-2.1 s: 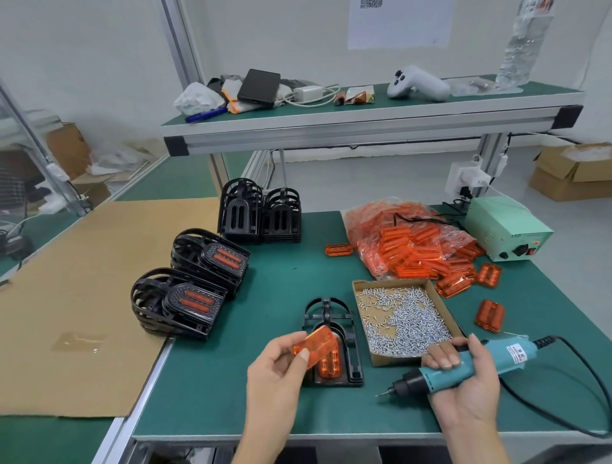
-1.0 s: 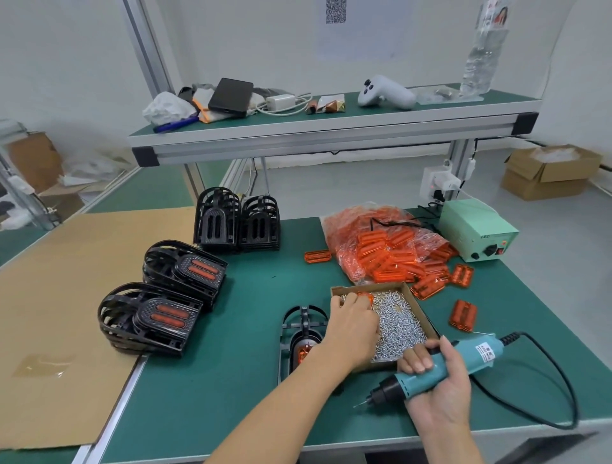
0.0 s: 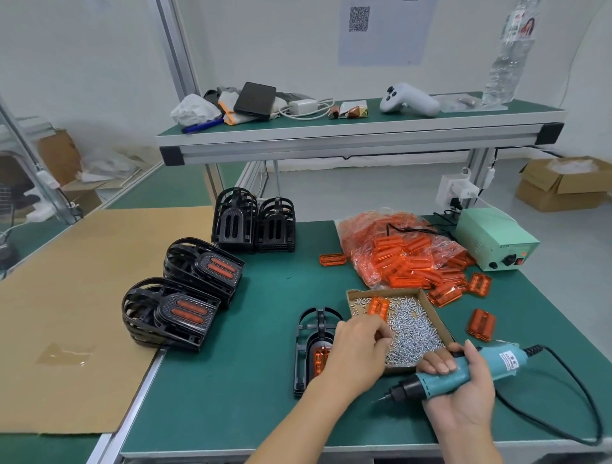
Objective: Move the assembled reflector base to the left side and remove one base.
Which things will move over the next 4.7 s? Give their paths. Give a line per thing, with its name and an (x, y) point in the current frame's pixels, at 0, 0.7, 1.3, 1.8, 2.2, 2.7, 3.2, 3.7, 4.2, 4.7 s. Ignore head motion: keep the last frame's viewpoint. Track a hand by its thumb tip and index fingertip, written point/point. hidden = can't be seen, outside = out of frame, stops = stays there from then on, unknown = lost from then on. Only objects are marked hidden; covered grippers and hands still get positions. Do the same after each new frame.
teal electric screwdriver: (459, 373) (453, 375) (464, 362) (461, 352) (458, 351) (452, 351) (376, 300) (343, 308) (330, 312) (329, 315)
small silver screw: hidden hidden hidden (370, 366) (365, 375) (363, 383) hidden hidden hidden hidden
left hand: (388, 336)/(391, 340) (381, 344)/(382, 346) (374, 353)/(379, 350) (362, 362)/(371, 371) (356, 363)/(363, 387) (355, 381)/(359, 397) (329, 376)/(328, 374) (329, 380)/(325, 378) (328, 380)/(324, 382) (328, 386)/(322, 382)
right hand: (458, 340)/(455, 351) (449, 341)/(445, 353) (468, 327)/(463, 337) (471, 317)/(464, 329) (461, 318)/(454, 330) (451, 318)/(444, 329) (344, 287)/(352, 298) (316, 294)/(323, 315) (301, 304)/(310, 321) (297, 312)/(310, 330)

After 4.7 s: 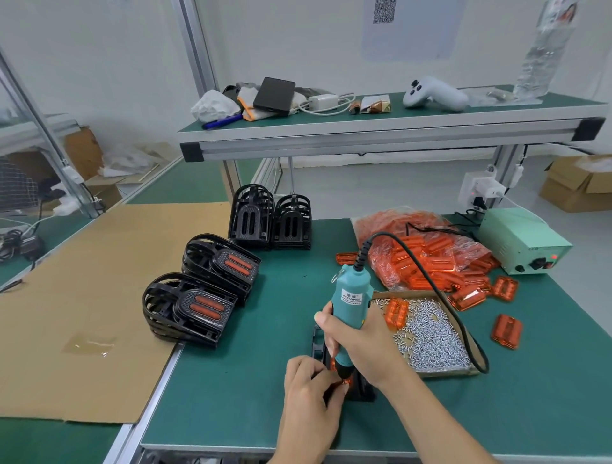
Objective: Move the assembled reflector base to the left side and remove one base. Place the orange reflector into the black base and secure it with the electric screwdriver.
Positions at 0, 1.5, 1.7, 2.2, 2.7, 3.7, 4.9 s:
teal electric screwdriver: (349, 317) (485, 384) (483, 383) (476, 383) hidden hidden hidden
black base with orange reflector: (326, 351) (343, 351) (329, 346) (274, 342) hidden hidden (188, 292)
left hand: (344, 388)/(338, 383) (386, 394)/(354, 372) (358, 367)/(340, 362) (271, 336)/(259, 364) unknown
right hand: (316, 313)/(329, 331) (489, 347)/(477, 357) (480, 341)/(472, 354) (478, 344)/(433, 321) unknown

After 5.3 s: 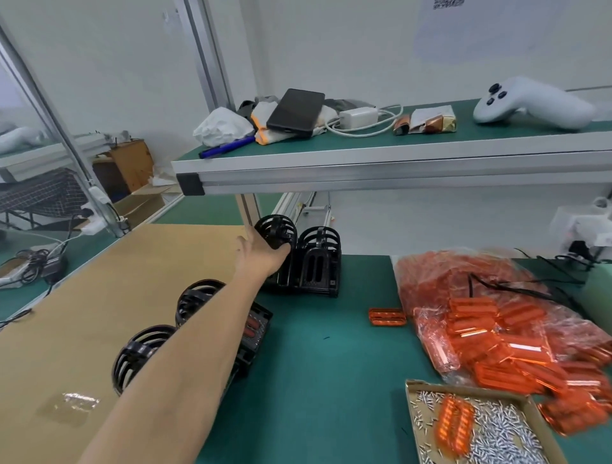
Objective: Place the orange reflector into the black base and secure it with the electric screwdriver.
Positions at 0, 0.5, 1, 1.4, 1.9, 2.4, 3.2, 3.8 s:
orange reflector: (454, 425) (454, 425) (454, 425) (454, 425) (454, 425) (454, 425) (466, 417) outside

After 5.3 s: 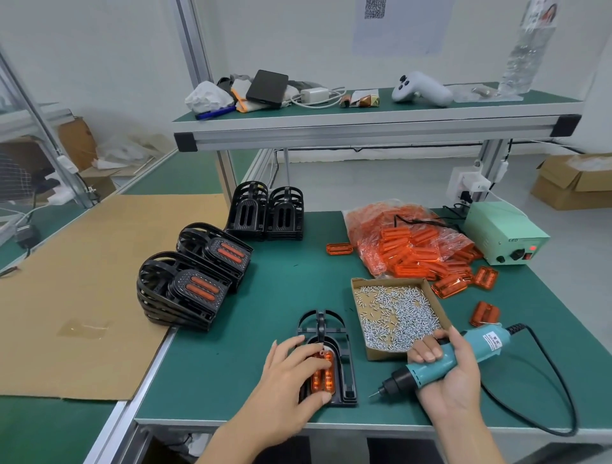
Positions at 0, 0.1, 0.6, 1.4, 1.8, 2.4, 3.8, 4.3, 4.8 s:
orange reflector: (323, 373) (322, 373) (325, 357) (321, 353) (320, 350) (317, 335) (324, 347) stops
black plastic base: (327, 357) (327, 357) (327, 342) (325, 336) (323, 324) stops
left hand: (330, 391)/(332, 361) (330, 393)/(332, 361) (333, 374)/(331, 346) (324, 371)/(329, 343) (326, 367)/(328, 341) (334, 349)/(316, 328) (327, 369)/(329, 353) stops

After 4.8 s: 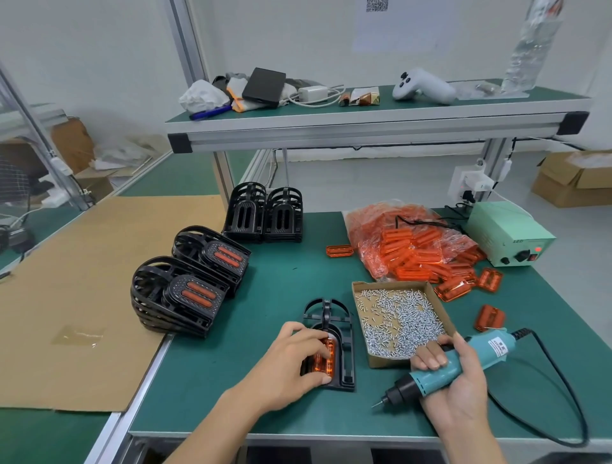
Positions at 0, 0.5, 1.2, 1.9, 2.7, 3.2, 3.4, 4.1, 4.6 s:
teal electric screwdriver: (452, 366) (452, 366) (452, 367) (452, 369) (442, 335) (419, 322) (424, 321) (421, 321) (417, 316)
left hand: (330, 378)/(329, 357) (337, 369)/(330, 354) (375, 333)/(372, 329) (370, 335)/(373, 329) (344, 337)/(340, 352) (324, 332)/(328, 366) (331, 339)/(333, 365) (324, 335)/(328, 359) (323, 334)/(325, 372)
right hand: (450, 334)/(443, 343) (448, 333)/(442, 343) (447, 333)/(444, 343) (448, 334)/(443, 344) (446, 301)/(440, 312) (420, 288)/(416, 301) (424, 287)/(418, 300) (418, 288)/(415, 301) (411, 285)/(405, 299)

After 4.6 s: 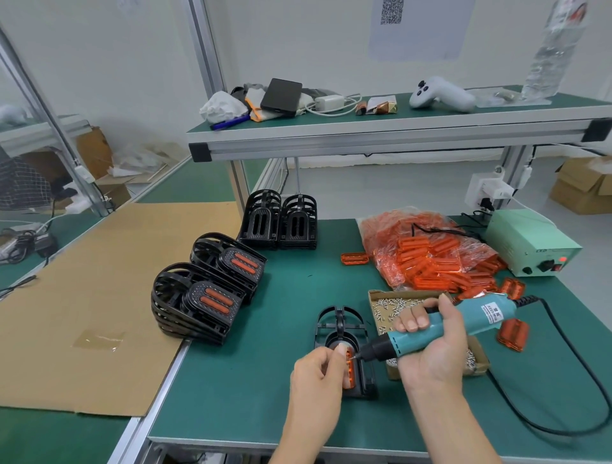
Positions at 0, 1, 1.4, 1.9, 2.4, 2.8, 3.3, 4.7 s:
teal electric screwdriver: (440, 327) (362, 280) (343, 283) (347, 281) (340, 286) (402, 266) (506, 385) (494, 386)
left hand: (342, 343)/(344, 382) (344, 344)/(342, 348) (341, 347)/(340, 348) (343, 364)/(337, 349) (343, 364)/(338, 351) (342, 362)/(343, 345) (353, 351)/(354, 346) (418, 343)/(415, 345)
right hand: (432, 295)/(427, 310) (339, 266)/(346, 285) (317, 274)/(329, 293) (321, 275)/(331, 293) (313, 282)/(323, 297) (375, 246)/(384, 253) (505, 344)/(494, 355) (488, 347)/(479, 358)

